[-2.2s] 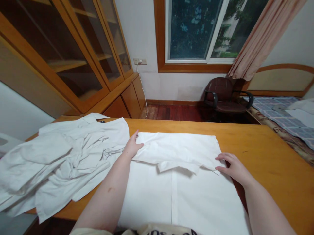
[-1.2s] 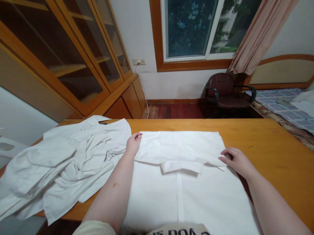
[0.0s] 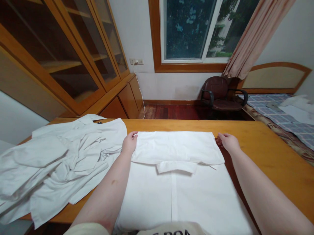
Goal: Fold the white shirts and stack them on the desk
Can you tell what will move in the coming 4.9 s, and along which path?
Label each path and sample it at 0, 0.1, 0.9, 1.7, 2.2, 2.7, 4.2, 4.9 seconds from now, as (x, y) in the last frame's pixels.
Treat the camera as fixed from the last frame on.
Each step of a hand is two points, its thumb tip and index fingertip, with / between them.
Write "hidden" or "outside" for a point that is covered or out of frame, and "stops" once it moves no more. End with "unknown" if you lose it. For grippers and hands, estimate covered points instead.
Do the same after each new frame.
left hand: (136, 135)/(137, 133) (137, 135)/(137, 133) (137, 135)/(137, 133) (137, 135)/(137, 134) (137, 136)/(138, 134) (170, 157)/(170, 146) (129, 151)/(129, 154) (129, 152)/(129, 156)
right hand: (218, 134)/(217, 139) (215, 135)/(215, 140) (211, 130)/(206, 134) (211, 134)/(210, 139) (213, 134)/(215, 137) (174, 158)/(174, 147) (220, 154)/(224, 161) (217, 153)/(218, 163)

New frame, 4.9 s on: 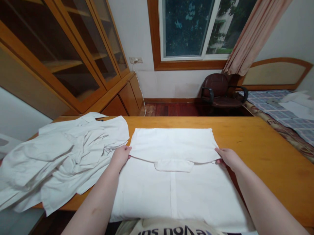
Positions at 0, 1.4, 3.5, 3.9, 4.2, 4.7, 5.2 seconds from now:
white collared shirt: (176, 175) (176, 172) (177, 154) (178, 155) (177, 157) (176, 159) (177, 160)
left hand: (131, 147)/(131, 151) (151, 135)/(147, 128) (125, 158)/(123, 156) (122, 164)/(124, 161) (125, 160)/(126, 160) (130, 162)/(129, 167) (130, 154)/(128, 159)
right hand: (215, 148)/(216, 157) (197, 137)/(201, 129) unknown

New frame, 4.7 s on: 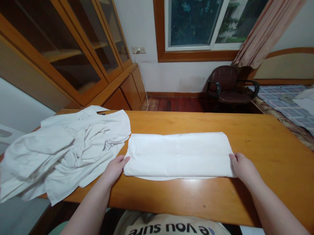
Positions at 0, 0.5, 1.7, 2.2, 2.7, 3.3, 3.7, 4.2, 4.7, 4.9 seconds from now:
left hand: (131, 157)/(130, 162) (131, 150)/(130, 154) (161, 131)/(159, 126) (170, 141)/(166, 132) (147, 141)/(145, 133) (173, 153)/(175, 142) (153, 155)/(153, 144) (139, 156)/(138, 146) (133, 158)/(128, 149) (135, 158)/(131, 150)
right hand: (230, 154)/(231, 160) (229, 148)/(232, 155) (191, 133)/(192, 126) (176, 143)/(179, 133) (203, 142)/(207, 133) (175, 157)/(173, 146) (199, 157)/(203, 146) (210, 158)/(215, 148) stops

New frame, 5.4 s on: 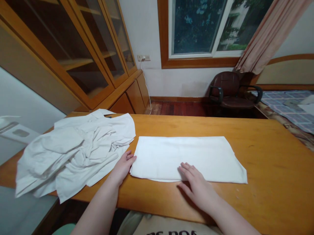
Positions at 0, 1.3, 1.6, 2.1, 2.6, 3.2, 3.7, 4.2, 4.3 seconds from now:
white collared shirt: (185, 159) (200, 160) (188, 158) (189, 155) (188, 153) (188, 151) stops
left hand: (137, 156)/(133, 151) (166, 149)/(168, 146) (164, 174)/(161, 173) (176, 169)/(177, 160) (172, 151)/(172, 150) (176, 157)/(174, 154) (184, 162)/(191, 153) (189, 166)/(186, 148) (187, 164)/(185, 148)
right hand: (182, 184)/(179, 169) (193, 165)/(188, 161) (196, 160)/(194, 160) (200, 155)/(199, 155) (200, 153)/(200, 152) (202, 152)/(202, 151) unknown

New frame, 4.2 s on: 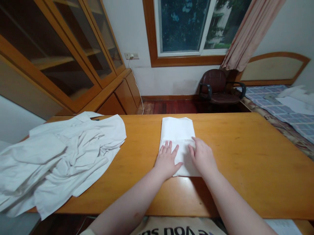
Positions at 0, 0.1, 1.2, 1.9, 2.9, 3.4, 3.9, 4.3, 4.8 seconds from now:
white collared shirt: (180, 146) (180, 146) (180, 146) (180, 145) (181, 149) (183, 157) (184, 162) stops
left hand: (181, 163)/(178, 146) (180, 162)/(177, 146) (169, 148)/(160, 139) (168, 127)/(170, 123) (168, 146)/(166, 132) (168, 147)/(170, 145) (165, 148)/(168, 147) (165, 168)/(171, 161) (155, 158)/(160, 148)
right hand: (189, 147)/(189, 140) (178, 156)/(175, 146) (192, 143)/(198, 136) (186, 124)/(187, 123) (189, 139)/(188, 135) (194, 148)/(190, 144) (196, 147)/(191, 145) (204, 167)/(193, 161) (206, 153)/(203, 154)

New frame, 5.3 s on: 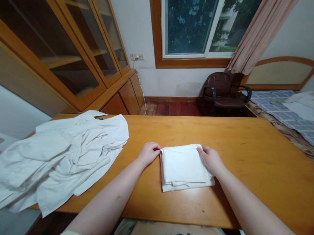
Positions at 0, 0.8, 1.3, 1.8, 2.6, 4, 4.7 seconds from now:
left hand: (159, 151)/(161, 152) (160, 154)/(165, 153) (169, 183)/(171, 182) (171, 193)/(176, 187) (175, 189)/(181, 186) (171, 167)/(169, 153) (158, 156)/(157, 149)
right hand: (198, 148)/(199, 155) (200, 162)/(203, 161) (202, 170)/(208, 174) (204, 170)/(208, 174) (175, 171)/(178, 154) (199, 159)/(198, 153) (184, 188)/(178, 186)

